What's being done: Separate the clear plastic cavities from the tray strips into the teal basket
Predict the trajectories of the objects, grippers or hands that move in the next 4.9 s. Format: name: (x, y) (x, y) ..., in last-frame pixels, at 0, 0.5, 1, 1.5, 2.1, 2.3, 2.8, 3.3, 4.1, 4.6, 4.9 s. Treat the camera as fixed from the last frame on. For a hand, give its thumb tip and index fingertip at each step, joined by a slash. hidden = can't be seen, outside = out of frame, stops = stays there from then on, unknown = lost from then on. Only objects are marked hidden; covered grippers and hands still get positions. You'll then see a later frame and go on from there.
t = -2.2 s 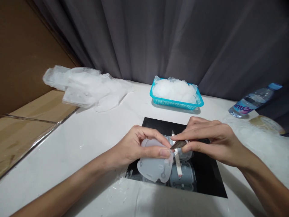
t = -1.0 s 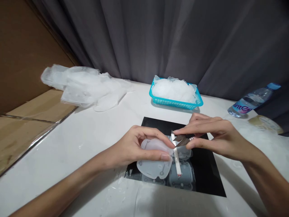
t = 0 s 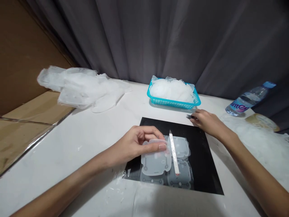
pink thread snips: (191, 118) (197, 121) stops
clear plastic cavity: (156, 157) (158, 157) (158, 156) (158, 155) (157, 152) (158, 153) (160, 151) (157, 149) (162, 142) (165, 145) (165, 145)
left hand: (167, 147)/(164, 148) (166, 140)/(160, 146) (166, 140)/(162, 147) (164, 142)/(160, 148) (162, 140)/(158, 145) (162, 139)/(157, 144) (162, 137)/(155, 143) (160, 133)/(152, 139) (157, 130)/(155, 136) (160, 136)/(160, 134) (161, 136)/(160, 134)
right hand: (193, 119)/(193, 120) (174, 135)/(171, 142) (167, 138)/(168, 143) (166, 146)/(167, 144) (165, 146)/(166, 146) (167, 146)/(166, 146) (168, 141)/(165, 141) (172, 139)/(167, 140) (176, 144)/(176, 148) (178, 142)/(177, 148) (178, 142)/(178, 148)

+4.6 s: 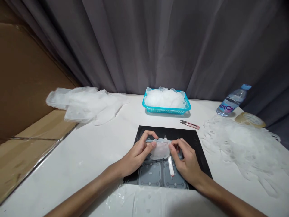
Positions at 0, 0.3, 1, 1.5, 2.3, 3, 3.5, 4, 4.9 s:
clear plastic cavity: (160, 149) (160, 149) (160, 150) (162, 150) (168, 149) (168, 145) (168, 149) (163, 149) (168, 160)
left hand: (154, 141)/(155, 140) (155, 142)/(155, 140) (157, 146)/(155, 145) (158, 147)/(154, 147) (156, 152)/(157, 152) (157, 155)/(160, 155) (157, 156)/(164, 149) (154, 150)/(157, 147) (160, 153)/(158, 147)
right hand: (171, 146)/(171, 151) (171, 145)/(171, 151) (172, 145)/(172, 151) (172, 145)/(172, 151) (178, 147)/(177, 150) (180, 147)/(177, 148) (178, 146)/(176, 146) (175, 148)/(173, 149) (178, 148)/(176, 152)

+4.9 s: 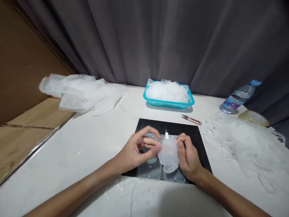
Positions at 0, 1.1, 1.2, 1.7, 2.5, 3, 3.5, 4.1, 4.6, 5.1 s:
white tweezers: (167, 134) (167, 134) (167, 134) (167, 134) (167, 134) (167, 134) (167, 134) (168, 152) (163, 147) (168, 146)
clear plastic cavity: (169, 154) (172, 150) (172, 151) (175, 150) (172, 147) (179, 130) (173, 132) (180, 99) (180, 97) hidden
left hand: (161, 147)/(158, 141) (163, 146)/(164, 145) (161, 146)/(164, 144) (160, 147)/(166, 145) (158, 146)/(162, 143) (151, 150)/(152, 144) (150, 138)/(152, 136) (169, 172)/(174, 160) (163, 165)/(167, 156) (163, 160)/(171, 155)
right hand: (179, 143)/(177, 147) (186, 141)/(183, 145) (184, 145)/(181, 144) (178, 148)/(175, 147) (175, 147)/(172, 147) (186, 129)/(180, 133) (177, 133)/(176, 132) (185, 103)/(180, 97) (182, 99)/(180, 95) (174, 147)/(165, 135)

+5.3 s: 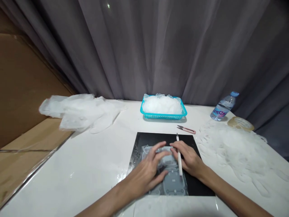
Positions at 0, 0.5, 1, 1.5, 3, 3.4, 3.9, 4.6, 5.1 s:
white tweezers: (179, 156) (187, 158) (184, 156) (185, 160) (184, 153) (183, 155) (184, 161) (190, 140) (190, 135)
clear plastic cavity: (170, 158) (166, 152) (164, 146) (160, 144) (165, 146) (165, 146) (165, 146) (173, 130) (162, 147)
clear plastic cavity: (174, 181) (174, 181) (169, 164) (167, 161) (165, 166) stops
clear plastic tray strip: (163, 182) (162, 177) (160, 172) (158, 171) (156, 173) stops
left hand: (163, 168)/(169, 152) (155, 144)/(156, 148) (161, 152)/(156, 146) (160, 165)/(154, 145) (165, 160)/(166, 144) (166, 161)/(166, 144) (166, 162)/(166, 144) (165, 160)/(160, 135) (161, 157)/(158, 133)
right hand: (175, 151)/(169, 146) (174, 156)/(171, 148) (172, 146)/(172, 149) (174, 153)/(172, 149) (168, 157)/(168, 156) (169, 159)/(169, 158) (170, 159)/(170, 161) (182, 126)/(177, 126) (171, 137)/(167, 140)

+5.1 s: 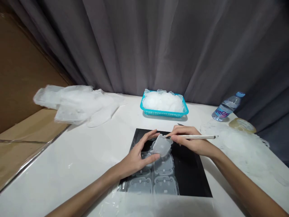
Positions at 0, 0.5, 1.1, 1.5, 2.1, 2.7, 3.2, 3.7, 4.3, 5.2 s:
white tweezers: (194, 137) (191, 135) (188, 137) stops
left hand: (160, 156)/(157, 131) (156, 146)/(161, 149) (159, 150)/(163, 146) (150, 141)/(163, 145) (148, 143)/(162, 146) (157, 152)/(163, 143) (156, 149)/(162, 150) (153, 145)/(156, 156) (153, 143)/(162, 147) (155, 143)/(165, 148)
right hand: (172, 137)/(167, 140) (173, 139)/(167, 141) (171, 141)/(166, 144) (172, 139)/(170, 147) (170, 140)/(169, 148) (171, 140)/(171, 148) (172, 143)/(170, 149) (172, 143)/(168, 148) (172, 142)/(168, 149) (172, 141)/(170, 150)

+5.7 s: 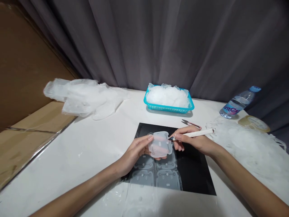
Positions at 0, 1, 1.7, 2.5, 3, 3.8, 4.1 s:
white tweezers: (193, 134) (187, 99) (192, 139) (192, 157) (193, 164) (195, 141) (195, 125)
clear plastic cavity: (160, 144) (177, 97) hidden hidden hidden hidden hidden
clear plastic cavity: (166, 162) (166, 162) (166, 152) (170, 144) (170, 144) (174, 132) (170, 121)
left hand: (155, 137)/(167, 141) (160, 166)/(167, 146) (165, 159)/(168, 132) (171, 160)/(171, 142) (171, 160)/(172, 143) (171, 161)/(166, 129) (169, 161)/(165, 129)
right hand: (174, 136)/(171, 144) (183, 92)/(181, 93) (174, 130)/(175, 131) (174, 157)/(175, 156) (174, 158)/(174, 158) (187, 127)/(181, 128) (181, 114)/(178, 117)

